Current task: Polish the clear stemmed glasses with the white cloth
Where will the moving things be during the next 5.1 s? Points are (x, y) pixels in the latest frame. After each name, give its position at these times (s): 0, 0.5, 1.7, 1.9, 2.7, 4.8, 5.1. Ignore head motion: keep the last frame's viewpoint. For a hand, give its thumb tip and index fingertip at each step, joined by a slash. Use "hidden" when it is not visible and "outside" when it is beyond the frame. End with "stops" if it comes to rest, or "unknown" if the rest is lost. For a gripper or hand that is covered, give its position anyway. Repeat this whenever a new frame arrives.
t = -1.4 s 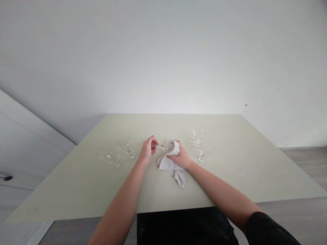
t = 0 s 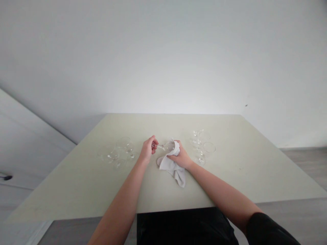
clear stemmed glass: (166, 147) (166, 147) (166, 147) (166, 146) (166, 148) (176, 147) (177, 143)
left hand: (155, 136)/(157, 144) (155, 136)/(157, 144) (155, 140)/(157, 148) (155, 140)/(156, 147) (153, 137)/(154, 145) (169, 145)/(167, 151) (173, 153)/(173, 154)

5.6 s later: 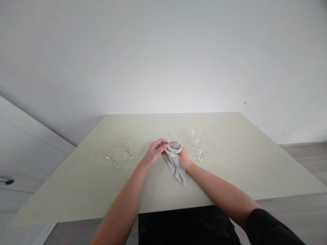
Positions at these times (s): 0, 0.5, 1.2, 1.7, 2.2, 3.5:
white cloth: (175, 166) (174, 167) (172, 168) (177, 183) stops
clear stemmed glass: (173, 142) (171, 149) (156, 139) (170, 141) (184, 133) (186, 132)
left hand: (168, 147)/(169, 145) (176, 157)/(171, 143) (159, 138)/(156, 132) (176, 146)/(171, 134) (189, 136)/(183, 128) (174, 136)/(168, 124)

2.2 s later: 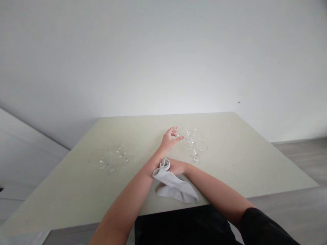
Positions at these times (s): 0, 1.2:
left hand: (184, 137)/(178, 129) (169, 137)/(162, 126)

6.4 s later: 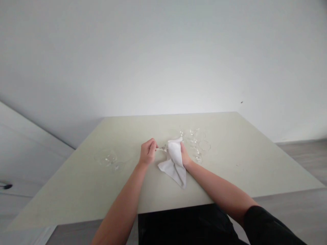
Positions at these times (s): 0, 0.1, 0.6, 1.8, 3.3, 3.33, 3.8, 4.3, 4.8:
clear stemmed glass: (167, 148) (165, 148) (165, 148) (160, 145) (165, 154) (165, 154) (165, 153) (165, 153) (159, 142)
left hand: (157, 142)/(156, 150) (155, 140)/(155, 148) (156, 138)/(156, 149) (148, 136)/(147, 146) (155, 139)/(152, 151) (155, 139)/(152, 150) (155, 139)/(152, 150) (154, 138)/(152, 150) (143, 134)/(143, 145)
right hand: (169, 149)/(171, 142) (167, 153)/(171, 142) (166, 154)/(171, 142) (179, 142)/(169, 144) (167, 155)/(169, 154) (168, 154)/(169, 155) (167, 155)/(166, 157) (167, 153)/(166, 152) (171, 148)/(170, 141)

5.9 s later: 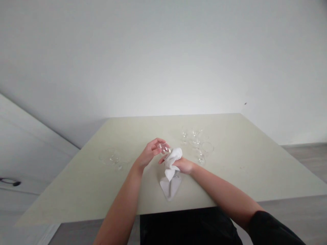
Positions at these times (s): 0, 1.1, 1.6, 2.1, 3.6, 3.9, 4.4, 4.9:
white cloth: (171, 173) (174, 175) (174, 177) (170, 174) (179, 193) (180, 195) stops
clear stemmed glass: (164, 148) (169, 148) (167, 150) (168, 148) (163, 143) (170, 147) (171, 147) (179, 147)
left hand: (163, 149)/(165, 144) (167, 149)/(168, 143) (164, 152)/(171, 144) unknown
right hand: (166, 165)/(163, 165) (166, 162)/(163, 161) (167, 166)/(162, 168) (164, 164)/(162, 160) (165, 185)/(163, 185) (165, 196)/(163, 193) stops

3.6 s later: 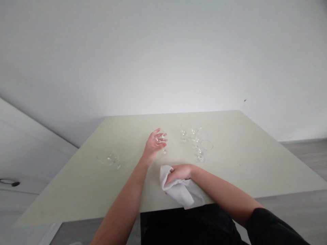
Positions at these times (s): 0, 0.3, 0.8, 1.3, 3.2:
clear stemmed glass: (161, 141) (169, 145) (170, 145) (179, 145) (187, 143)
left hand: (166, 144)/(159, 130) (175, 152)/(168, 139) (176, 154)/(170, 140) (177, 163)/(178, 157) (110, 152)/(72, 148)
right hand: (164, 184)/(163, 183) (164, 194)/(163, 191) stops

